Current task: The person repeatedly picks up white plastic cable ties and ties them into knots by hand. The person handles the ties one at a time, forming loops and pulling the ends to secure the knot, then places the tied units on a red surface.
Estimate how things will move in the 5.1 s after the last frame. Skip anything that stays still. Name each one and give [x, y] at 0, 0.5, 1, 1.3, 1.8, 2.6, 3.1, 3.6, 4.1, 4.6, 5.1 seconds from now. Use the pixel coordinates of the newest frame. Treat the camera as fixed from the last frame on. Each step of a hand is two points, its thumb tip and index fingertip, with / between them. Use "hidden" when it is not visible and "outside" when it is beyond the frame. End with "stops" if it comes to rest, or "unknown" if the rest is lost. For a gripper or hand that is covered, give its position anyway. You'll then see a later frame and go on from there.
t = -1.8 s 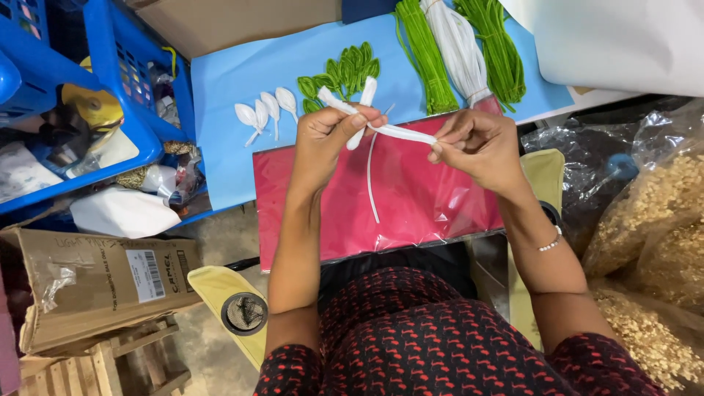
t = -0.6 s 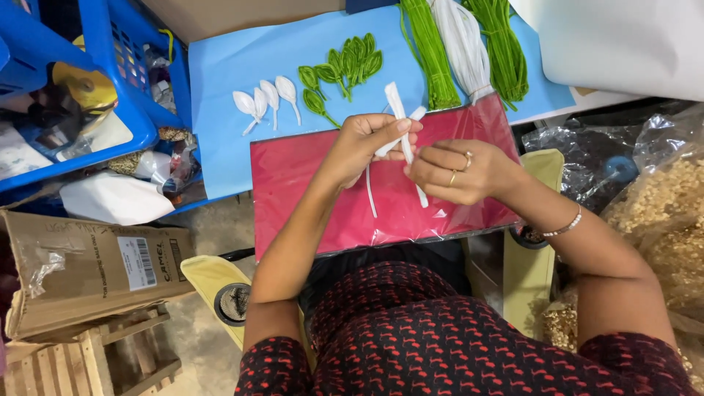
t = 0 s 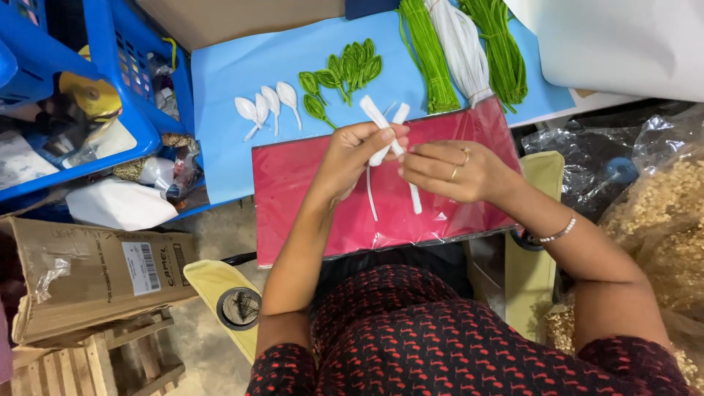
folded white pipe cleaner bunch: [394, 143] [351, 115] [358, 134] [364, 141] [392, 132] [371, 134] [386, 145] [362, 142] [389, 151] stops
left hand: [396, 128]/[405, 130] [357, 113]/[360, 104] [355, 122]/[364, 118] [360, 127]/[372, 127] [405, 127]/[408, 128] [370, 131]/[375, 121] [398, 144]/[401, 140] [362, 132]/[369, 127] [384, 141]/[398, 138] [387, 142]/[401, 139] [402, 150]/[403, 161]
right hand: [409, 176]/[405, 175] [420, 147]/[414, 117] [405, 170]/[403, 170] [410, 184]/[414, 183] [400, 163]/[413, 131] [414, 161]/[410, 158] [407, 161]/[404, 159] [404, 181]/[401, 177] [407, 193]/[400, 193] [408, 194]/[395, 192] [401, 172]/[406, 157]

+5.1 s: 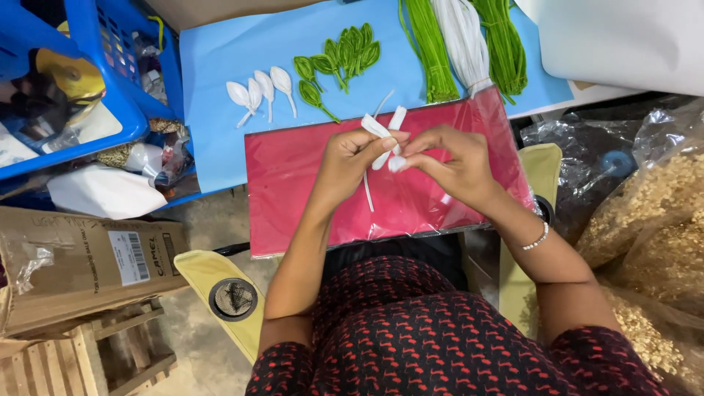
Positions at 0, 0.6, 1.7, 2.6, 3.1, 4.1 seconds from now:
folded white pipe cleaner bunch: [387, 139] [388, 132] [388, 135] [383, 140] [404, 137] [394, 140]
left hand: [403, 138]/[403, 149] [386, 141]/[397, 143] [403, 140]/[403, 159] [395, 141]/[404, 132] [395, 153]/[396, 132] [386, 157]/[403, 165]
right hand: [401, 161]/[406, 145] [396, 151]/[404, 135] [396, 163]/[394, 149] [400, 160]/[400, 144] [431, 125]/[421, 128] [398, 142]/[410, 135]

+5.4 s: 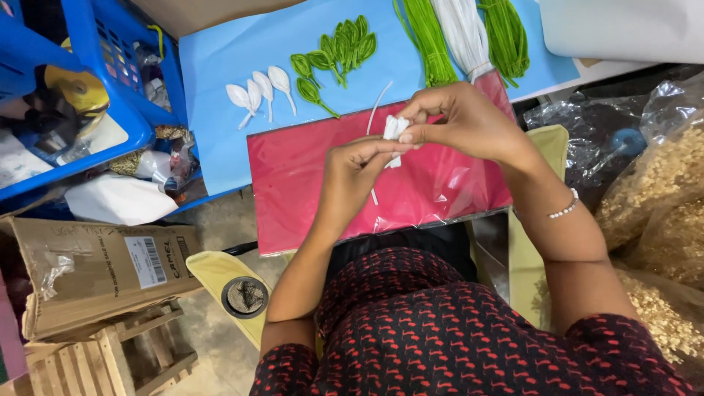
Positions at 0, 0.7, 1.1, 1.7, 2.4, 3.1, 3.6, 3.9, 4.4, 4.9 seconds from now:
folded white pipe cleaner bunch: [394, 139] [363, 129] [366, 132] [330, 157] [356, 155] [359, 164] [302, 132] [342, 142] [361, 151] [359, 149]
long white pipe cleaner: [368, 130] [368, 130] [368, 130] [371, 138] [353, 139] [357, 167] [333, 168] [359, 156] [368, 163] [374, 161]
left hand: [400, 153]/[412, 146] [373, 133]/[375, 119] [375, 136]/[378, 122] [338, 159]/[339, 152] [365, 151]/[364, 146] [369, 157]/[371, 162] [305, 126]/[309, 122] [350, 140]/[351, 134] [369, 155]/[370, 152] [364, 149]/[371, 150]
right hand: [397, 140]/[395, 128] [387, 136]/[380, 136] [373, 154]/[373, 155] [370, 161]/[377, 159] [387, 179]/[381, 174] [387, 176]/[373, 181] [379, 220]/[377, 218] [366, 187]/[370, 181] [371, 182]/[377, 188] [374, 173]/[380, 189]

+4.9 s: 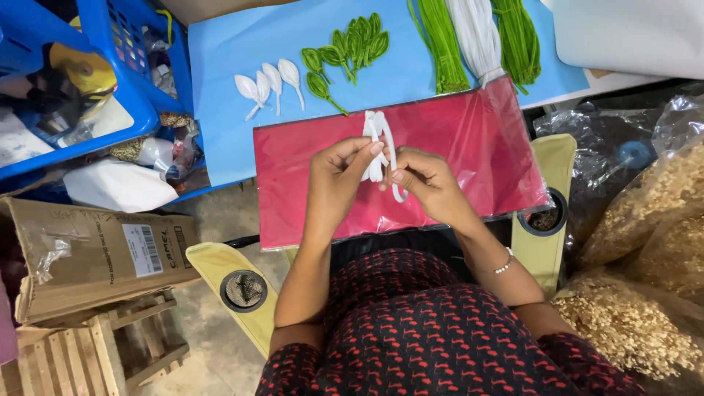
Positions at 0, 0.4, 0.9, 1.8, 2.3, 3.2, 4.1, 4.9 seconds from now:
folded white pipe cleaner bunch: [373, 145] [378, 145] [375, 144] [333, 125] [356, 127] [361, 126] [336, 123] [344, 123]
long white pipe cleaner: [393, 157] [390, 158] [390, 162] [358, 140] [374, 144] [373, 147] [357, 147] [368, 145]
left hand: [377, 146]/[384, 147] [386, 143]/[396, 146] [386, 150]/[391, 151] [332, 124]/[343, 124] [368, 129]/[372, 145] [371, 129]/[379, 133] [343, 122]/[352, 125] [350, 122]/[360, 123]
right hand: [386, 170]/[391, 187] [390, 168]/[391, 186] [388, 165]/[392, 185] [399, 162]/[405, 153] [394, 159]/[389, 134] [375, 184]/[372, 186] [382, 186]/[375, 191] [401, 176]/[396, 191]

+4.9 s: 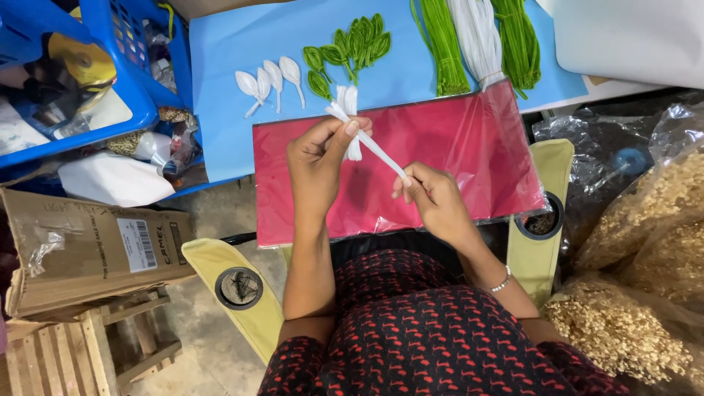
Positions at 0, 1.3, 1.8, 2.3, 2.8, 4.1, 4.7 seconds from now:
folded white pipe cleaner bunch: [349, 123] [390, 137] [401, 152] [420, 161] [423, 170] [422, 164] [428, 187]
long white pipe cleaner: [372, 145] [449, 163] [476, 173] [468, 184] [483, 190] [455, 149] [472, 149]
left hand: [355, 122]/[364, 123] [408, 150]/[410, 147] [415, 165]/[424, 155] [424, 172]/[437, 166] [428, 176]/[437, 175] [415, 184]/[428, 180] [430, 203]/[439, 198]
right hand: [403, 178]/[397, 192] [409, 158]/[413, 149] [454, 160]/[469, 163] [441, 169]/[444, 166] [458, 174]/[457, 170] [443, 160]/[423, 131] [513, 81]/[481, 103]

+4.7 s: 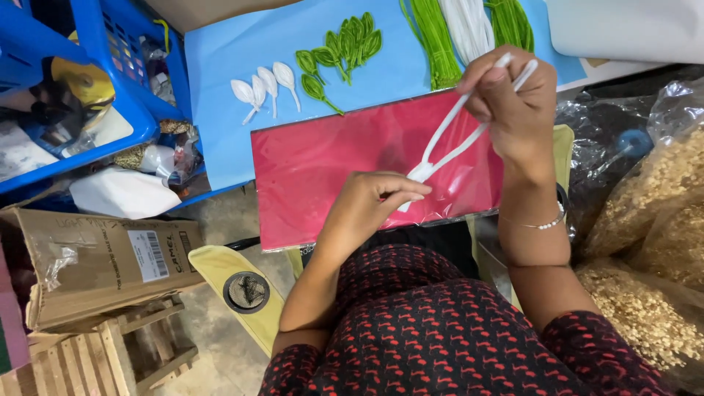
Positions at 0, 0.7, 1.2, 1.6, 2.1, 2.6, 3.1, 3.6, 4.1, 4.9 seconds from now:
folded white pipe cleaner bunch: [417, 179] [418, 188] [393, 147] [392, 152] [386, 145] [396, 164] [391, 152] [381, 145] [391, 161] [386, 163]
long white pipe cleaner: [456, 137] [474, 133] [431, 85] [429, 85] [447, 94] [464, 115] [447, 103] [421, 87] [438, 99] [437, 101]
left hand: [420, 195]/[429, 190] [420, 207]/[428, 200] [400, 164]/[410, 159] [400, 170]/[408, 164] [385, 160]/[398, 155] [407, 178]/[416, 176] [394, 166]/[407, 158] [384, 160]/[397, 152] [398, 177]/[408, 174] [394, 180]/[403, 176]
right hand: [489, 66]/[461, 91] [586, 35]/[531, 65] [399, 122]/[407, 110] [403, 111]/[407, 113] [389, 140]/[397, 128] [400, 156]/[399, 146] [398, 140]/[395, 139] [386, 132]/[390, 133] [392, 154]/[393, 143] [391, 149]/[390, 142]

